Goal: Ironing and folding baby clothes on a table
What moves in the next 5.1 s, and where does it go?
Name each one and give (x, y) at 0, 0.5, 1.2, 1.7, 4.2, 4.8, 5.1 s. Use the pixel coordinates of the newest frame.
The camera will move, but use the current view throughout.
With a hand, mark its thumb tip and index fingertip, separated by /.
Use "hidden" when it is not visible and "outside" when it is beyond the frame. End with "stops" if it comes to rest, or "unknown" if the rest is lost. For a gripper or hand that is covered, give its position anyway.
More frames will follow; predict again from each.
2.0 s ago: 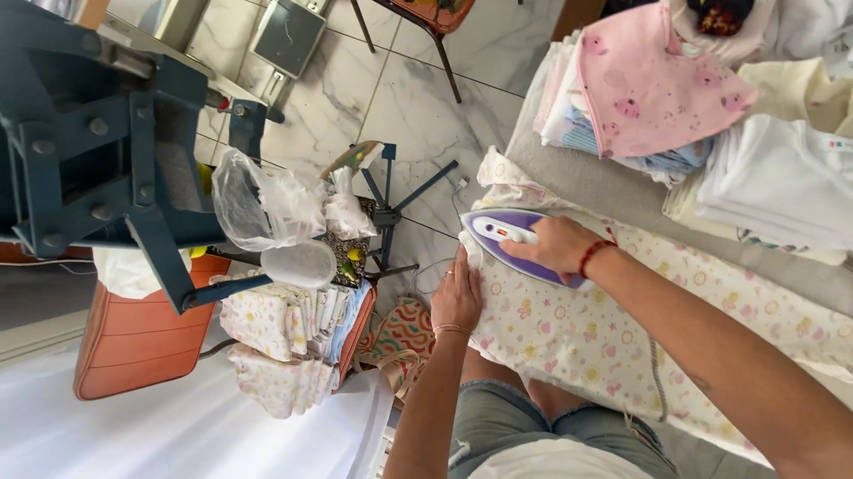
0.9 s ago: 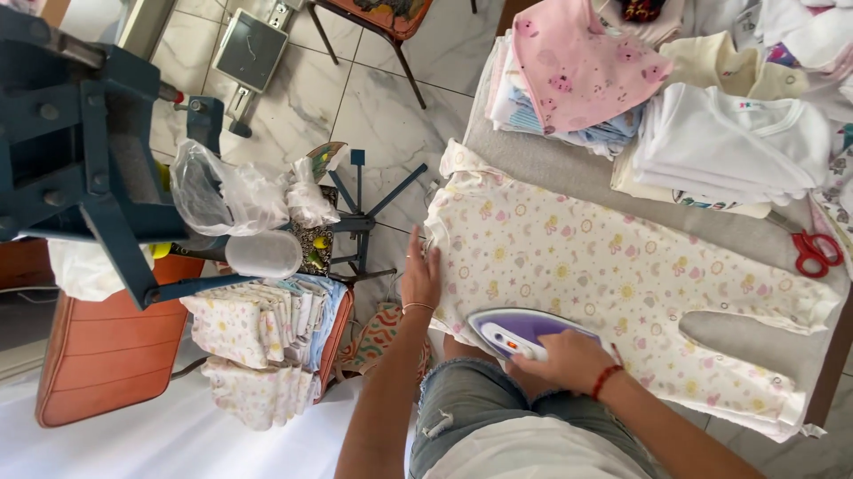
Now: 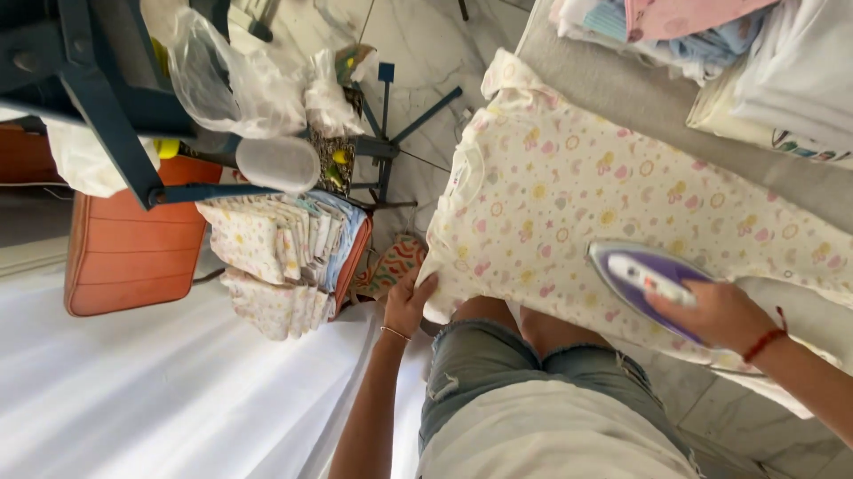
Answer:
purple and white iron: (653, 286) (498, 262) (648, 277) (437, 244) outside outside outside
cream patterned baby romper: (606, 220) (615, 231) (589, 220) (605, 219) (581, 286) (601, 273) (567, 241)
left hand: (434, 280)/(438, 281) (420, 276)/(423, 282) (417, 276)/(420, 294) (421, 289)/(427, 295) (729, 306)/(722, 284) (683, 253)/(666, 221) (663, 201)/(678, 192)
right hand: (650, 308)/(669, 314) (474, 280)/(507, 288) (650, 289)/(678, 309) (429, 259)/(477, 266) (791, 387)/(824, 393) (706, 339)/(710, 337) (731, 340)/(751, 333)

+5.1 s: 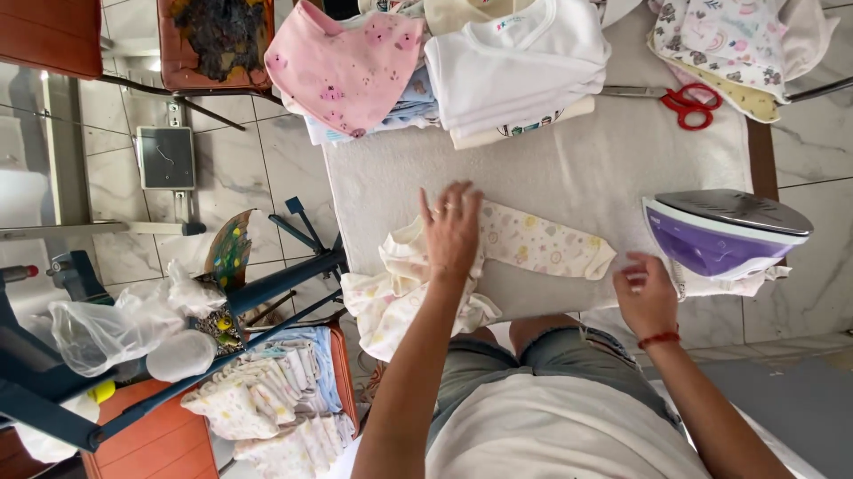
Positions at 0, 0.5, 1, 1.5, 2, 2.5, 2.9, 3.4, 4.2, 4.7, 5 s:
purple and white iron: (724, 236) (721, 233) (523, 259) (503, 255) (495, 243) (520, 225) (552, 216) (553, 245) (507, 253) (593, 255) (694, 236)
cream patterned baby romper: (426, 279) (438, 276) (444, 272) (441, 268) (444, 271) (444, 269) (439, 268) (439, 265) (440, 273) (440, 280) (450, 287)
left hand: (477, 208)/(478, 198) (545, 301)/(575, 274) (447, 210)/(429, 202) (442, 207)/(426, 200) (442, 204)/(427, 199) (443, 205)/(428, 200) (442, 202)/(428, 198) (442, 203)/(427, 199) (444, 206)/(429, 201) (442, 234)/(417, 229) (461, 254)/(449, 244)
right hand: (617, 273)/(629, 257) (695, 258)/(727, 249) (514, 269)/(539, 259) (487, 261)/(516, 263) (471, 242)/(501, 248) (501, 218)/(524, 225) (548, 202)/(563, 219) (556, 226)/(560, 246) (492, 258)/(520, 259) (580, 269)/(598, 252) (690, 235)/(713, 239)

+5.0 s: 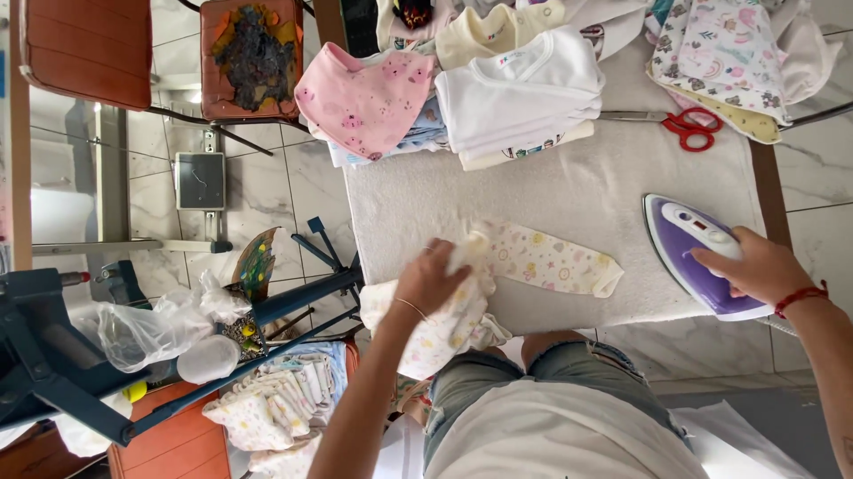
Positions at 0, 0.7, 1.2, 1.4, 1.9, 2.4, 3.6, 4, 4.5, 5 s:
purple and white iron: (701, 255) (704, 252) (704, 252) (704, 252) (676, 252) (504, 227) (501, 242) (499, 231) (488, 240) (483, 223)
cream patterned baby romper: (460, 299) (524, 354) (523, 297) (516, 295) (511, 290) (495, 305) stops
left hand: (470, 268)/(459, 259) (450, 366)/(436, 345) (418, 199)/(411, 182) (421, 211)/(407, 206) (414, 200)/(408, 204) (411, 206)/(400, 211) (422, 206)/(417, 199) (411, 201)/(412, 187) (372, 237)/(364, 244) (370, 240)/(365, 250)
right hand: (691, 252)/(716, 256) (613, 370)/(643, 369) (611, 274)/(616, 250) (644, 243)/(652, 225) (647, 253)/(666, 219) (489, 241)/(487, 209) (488, 251)/(477, 217) (475, 239)/(472, 206) (477, 247)/(459, 220) (469, 235)/(456, 203)

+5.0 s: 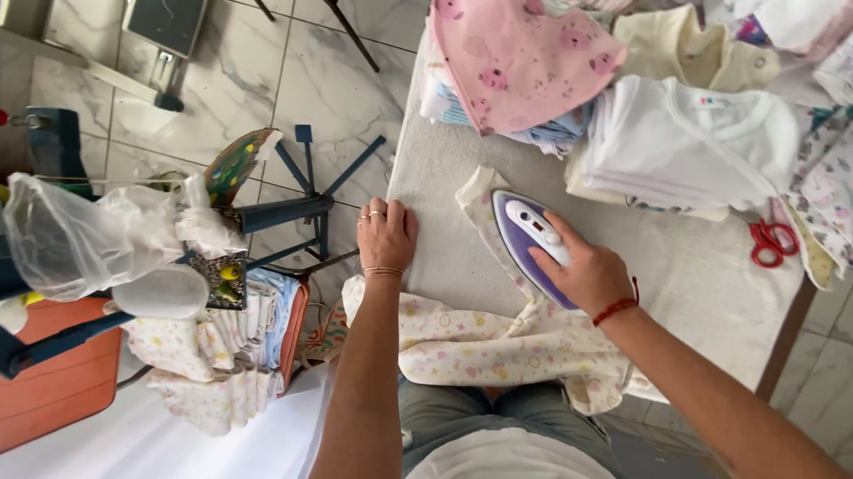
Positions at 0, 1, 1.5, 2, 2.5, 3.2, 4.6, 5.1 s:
purple and white iron: (536, 243) (571, 273) (583, 261) (591, 258) (581, 267) (518, 223) (721, 362) (721, 362)
cream patterned baby romper: (513, 335) (513, 335) (513, 335) (513, 335) (513, 335) (513, 335) (530, 368) (630, 360)
left hand: (406, 210)/(398, 219) (404, 208)/(395, 217) (401, 206)/(393, 216) (402, 206)/(393, 216) (402, 205)/(392, 215) (401, 209)/(394, 218) (650, 451)/(635, 414) (445, 346)/(442, 346)
right hand: (533, 262)/(537, 222) (571, 310)/(536, 284) (590, 293)/(557, 268) (593, 287)/(564, 254) (581, 302)/(550, 272) (522, 237)/(520, 194) (637, 423)/(643, 399) unknown

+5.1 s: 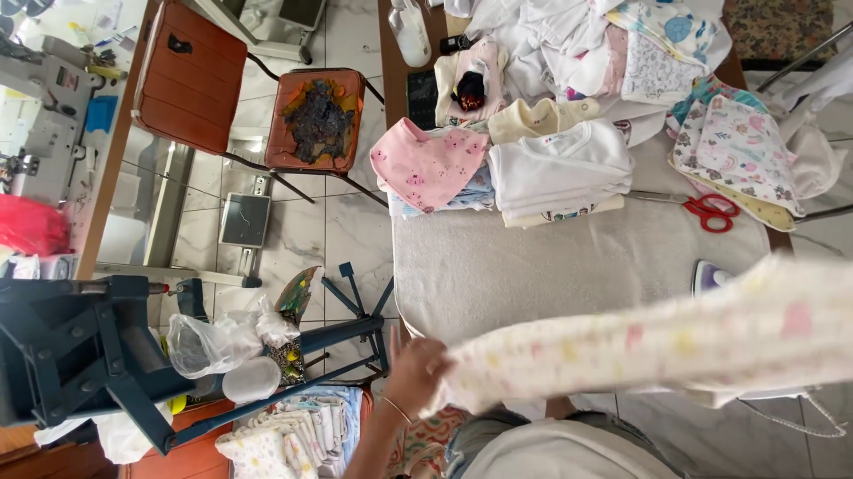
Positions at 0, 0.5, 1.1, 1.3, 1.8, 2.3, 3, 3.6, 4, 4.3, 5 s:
purple and white iron: (713, 278) (713, 278) (713, 278) (713, 278) (713, 278) (713, 278) (713, 278) (713, 278) (670, 269) (683, 282) (699, 307)
cream patterned baby romper: (626, 349) (599, 286) (545, 340) (542, 330) (538, 311) (539, 309) (536, 310) (535, 300) (539, 316) (535, 320) (532, 320)
left hand: (451, 363)/(450, 365) (380, 337)/(374, 347) (378, 387)/(385, 395) (377, 378)/(392, 372) (395, 285)/(387, 285) (412, 273)/(408, 267) (412, 266)/(405, 267) (407, 256)/(418, 250) (546, 284)/(536, 277) (563, 283)/(553, 282) (660, 368)/(641, 352)

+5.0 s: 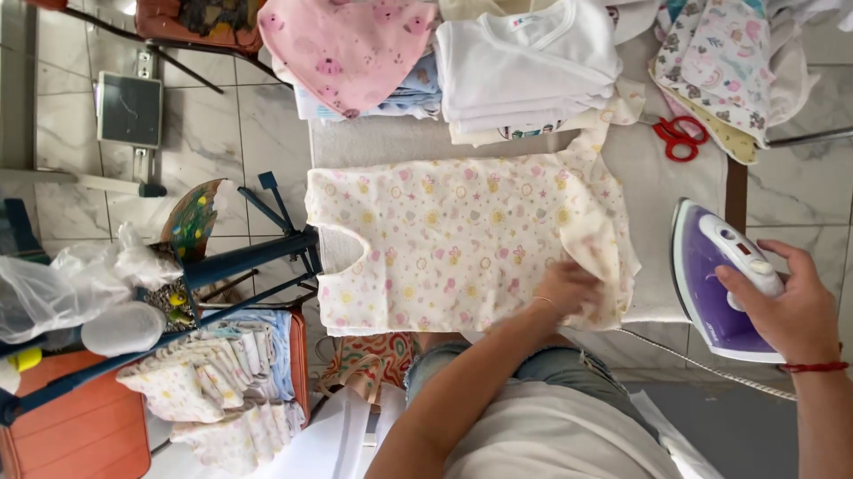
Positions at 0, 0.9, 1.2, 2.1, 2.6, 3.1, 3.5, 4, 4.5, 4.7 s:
purple and white iron: (728, 282) (433, 212) (562, 212) (386, 202) (522, 219) (493, 260) (550, 277) (371, 301) (520, 250) (513, 227)
cream patterned baby romper: (473, 242) (469, 251) (450, 243) (450, 254) (456, 242) (452, 238) (453, 238) (456, 239) (469, 238) (466, 241)
left hand: (600, 296)/(582, 279) (357, 293)/(362, 282) (302, 206)/(294, 193) (297, 177)/(298, 179) (316, 177)/(324, 185) (305, 201)/(305, 189) (293, 320)/(323, 321) (271, 312)/(285, 313) (297, 298)/(306, 301) (299, 300)/(299, 304)
right hand: (718, 275)/(758, 247) (412, 223)/(409, 187) (535, 212)/(541, 174) (356, 209)/(354, 175) (491, 207)/(514, 185) (471, 252)/(488, 220) (525, 269)/(542, 246) (340, 332)/(327, 296) (499, 256)/(503, 223) (489, 225)/(504, 194)

